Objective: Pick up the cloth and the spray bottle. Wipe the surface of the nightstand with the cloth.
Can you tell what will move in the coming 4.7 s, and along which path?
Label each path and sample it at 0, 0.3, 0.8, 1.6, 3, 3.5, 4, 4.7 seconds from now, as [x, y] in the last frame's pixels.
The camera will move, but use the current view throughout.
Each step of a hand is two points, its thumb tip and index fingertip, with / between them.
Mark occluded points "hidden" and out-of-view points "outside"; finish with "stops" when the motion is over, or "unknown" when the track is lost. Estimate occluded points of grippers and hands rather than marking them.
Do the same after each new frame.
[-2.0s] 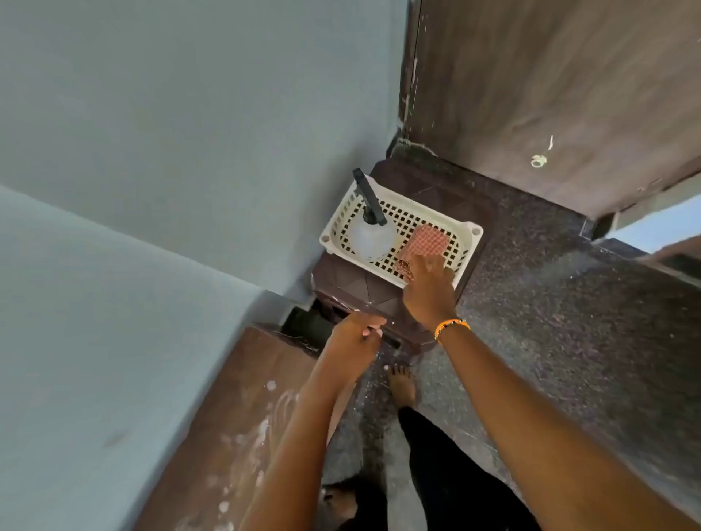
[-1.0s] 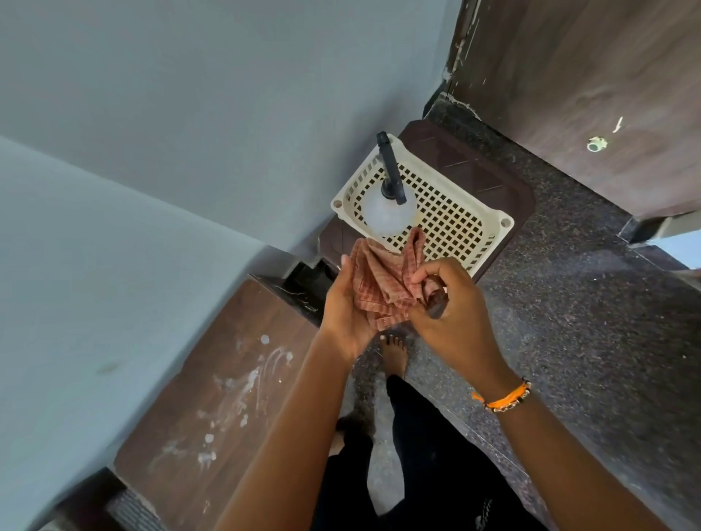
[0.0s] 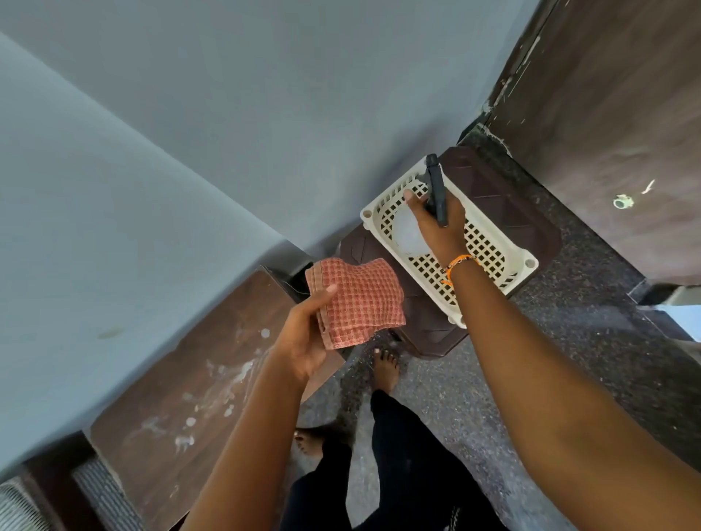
red checkered cloth: [357, 301] [332, 278] [310, 249] [288, 267] [288, 378] [198, 474] [180, 467] [130, 483]
white spray bottle with black trigger: [419, 219] [431, 234] [384, 334] [385, 353] [387, 234] hidden hidden hidden
left hand: [345, 290]/[354, 284] [326, 266]/[338, 261] [293, 239]/[309, 231] [264, 255]/[284, 247] [259, 363]/[283, 362] [192, 510]/[199, 498] outside outside
right hand: [404, 195]/[422, 211] [413, 194]/[423, 179] [330, 314]/[336, 310] [348, 304]/[354, 311] [300, 333]/[292, 341] [198, 464]/[188, 459] [185, 507]/[181, 489] [136, 522]/[121, 504]

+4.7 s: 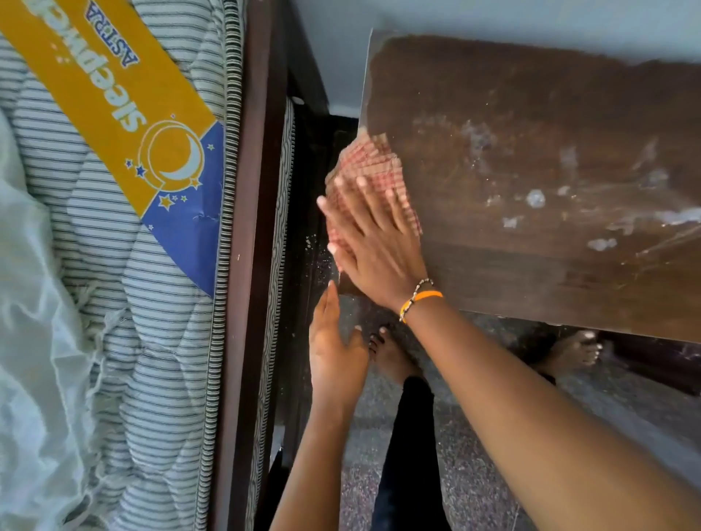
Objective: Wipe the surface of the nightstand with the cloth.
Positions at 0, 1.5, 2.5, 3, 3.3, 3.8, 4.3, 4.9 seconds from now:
red checkered cloth: [370, 186] [455, 61] [518, 142] [485, 245] [624, 238] [483, 263] [606, 287] outside
left hand: [354, 331]/[332, 280] [419, 318]/[408, 242] [422, 310]/[417, 236] [442, 382]/[416, 311] [449, 390]/[423, 311] [419, 370]/[416, 314] [475, 389]/[475, 331] [607, 385]/[610, 321]
right hand: [334, 244]/[328, 199] [414, 111]/[419, 54] [478, 164]/[489, 117] [462, 288]/[448, 242] [580, 258]/[598, 208] [444, 281]/[457, 237] [577, 328]/[572, 278] outside

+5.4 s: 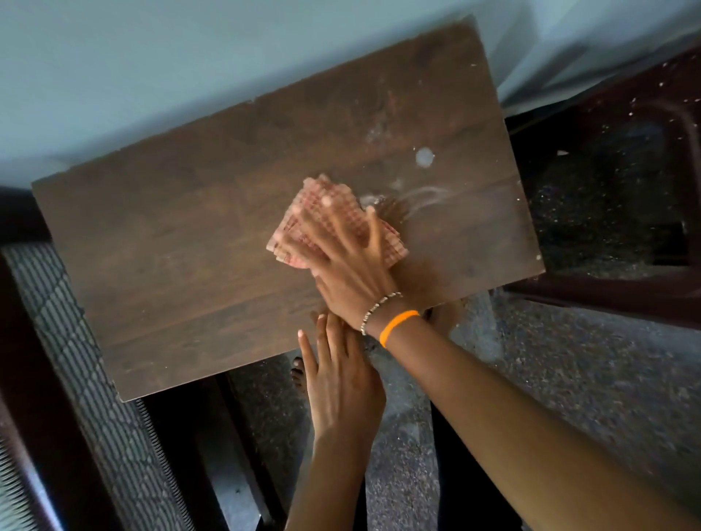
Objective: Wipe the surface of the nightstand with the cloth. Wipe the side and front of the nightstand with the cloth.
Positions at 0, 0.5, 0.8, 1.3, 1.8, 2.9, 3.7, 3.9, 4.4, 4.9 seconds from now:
red checkered cloth: [326, 222] [488, 147] [502, 116] [316, 120] [475, 57] [448, 279] [215, 383] [247, 354] [148, 378] [229, 370]
left hand: [361, 384]/[341, 326] [366, 375]/[339, 318] [367, 321]/[340, 259] [358, 323]/[340, 275] [377, 338]/[358, 271] [346, 388]/[304, 337] [186, 460]/[122, 437] [188, 434]/[127, 410] [195, 410]/[164, 395] [200, 376]/[168, 355]
right hand: [323, 271]/[287, 231] [452, 176]/[449, 127] [508, 143]/[516, 92] [287, 163]/[273, 116] [444, 82]/[448, 27] [412, 313]/[421, 272] [241, 407]/[190, 387] [264, 371]/[221, 358] [171, 387]/[134, 397] [244, 369]/[212, 379]

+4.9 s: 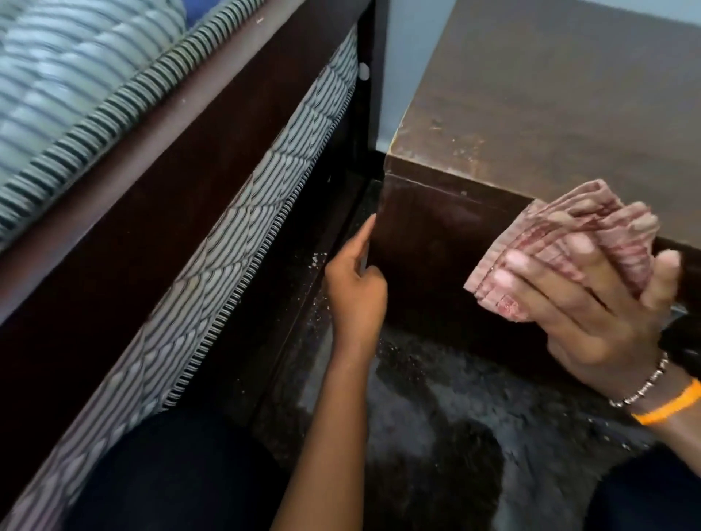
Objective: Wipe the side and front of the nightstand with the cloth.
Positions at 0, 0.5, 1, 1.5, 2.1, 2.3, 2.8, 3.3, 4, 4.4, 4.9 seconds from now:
red checkered cloth: [564, 246] [412, 159] [387, 207] [450, 264] [358, 185] [401, 286] [435, 187] [401, 260] [407, 256] [451, 322] [479, 243]
left hand: [371, 280]/[372, 219] [375, 285]/[377, 222] [324, 290]/[324, 259] [346, 296]/[355, 243] [344, 286]/[351, 244] [337, 289]/[346, 247] [356, 294]/[366, 237] [360, 285]/[367, 244] [355, 302]/[358, 257] [360, 326]/[361, 273] [364, 330]/[362, 270]
right hand: [554, 276]/[511, 243] [408, 173]/[409, 109] [359, 217]/[344, 215] [474, 251]/[457, 215] [355, 198]/[339, 199] [428, 300]/[401, 280] [456, 194]/[443, 143] [414, 274]/[393, 258] [386, 257]/[362, 237] [417, 332]/[405, 317] [505, 247]/[485, 229]

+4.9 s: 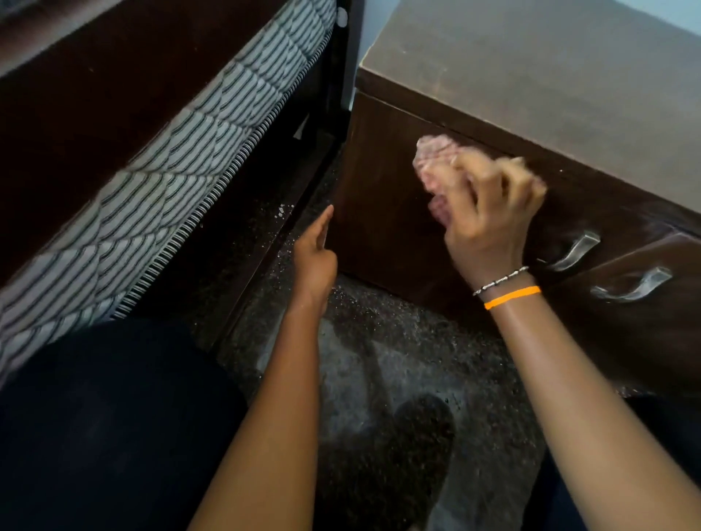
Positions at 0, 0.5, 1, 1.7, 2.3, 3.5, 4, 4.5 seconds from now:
red checkered cloth: [438, 170] [410, 251] [373, 237] [384, 260] [461, 304] [461, 289] [446, 293] [433, 296]
left hand: [328, 267]/[329, 211] [321, 273]/[324, 213] [311, 273]/[305, 235] [291, 290]/[290, 258] [331, 302]/[346, 267] [377, 279]/[386, 257] [354, 270]/[372, 221] [366, 274]/[387, 212]
right hand: [460, 173]/[444, 157] [394, 266]/[373, 254] [353, 250]/[341, 233] [362, 274]/[356, 265] [442, 335]/[462, 339] [427, 299]/[418, 294] unknown

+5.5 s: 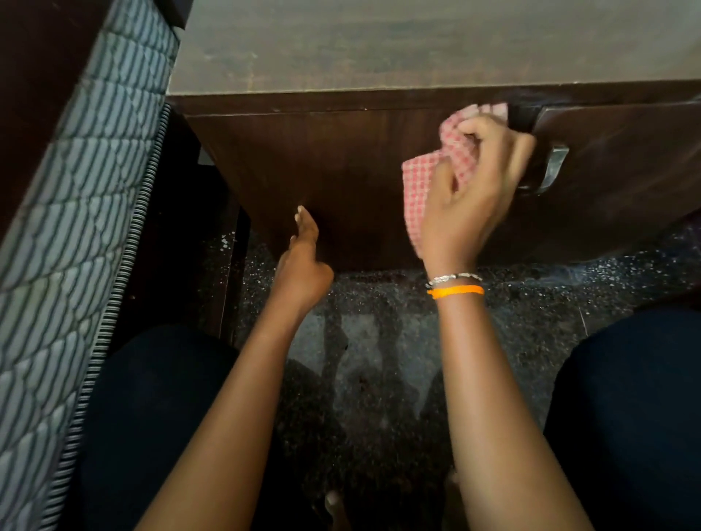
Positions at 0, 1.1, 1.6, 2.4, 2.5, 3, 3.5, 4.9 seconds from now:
red checkered cloth: [447, 164] [496, 149] [512, 163] [501, 162] [502, 159] [504, 154] [515, 172] hidden
left hand: [312, 266]/[300, 201] [394, 261]/[428, 180] [402, 254]/[449, 182] [411, 261]/[434, 215] [411, 257]/[436, 207] [422, 240]/[463, 169] [418, 244]/[461, 171] [340, 214]/[366, 159]
right hand: [448, 166]/[451, 128] [517, 151]/[516, 114] [532, 179]/[525, 139] [523, 158]/[524, 112] [514, 162]/[511, 126] [527, 138]/[509, 123] [540, 165]/[522, 148] unknown

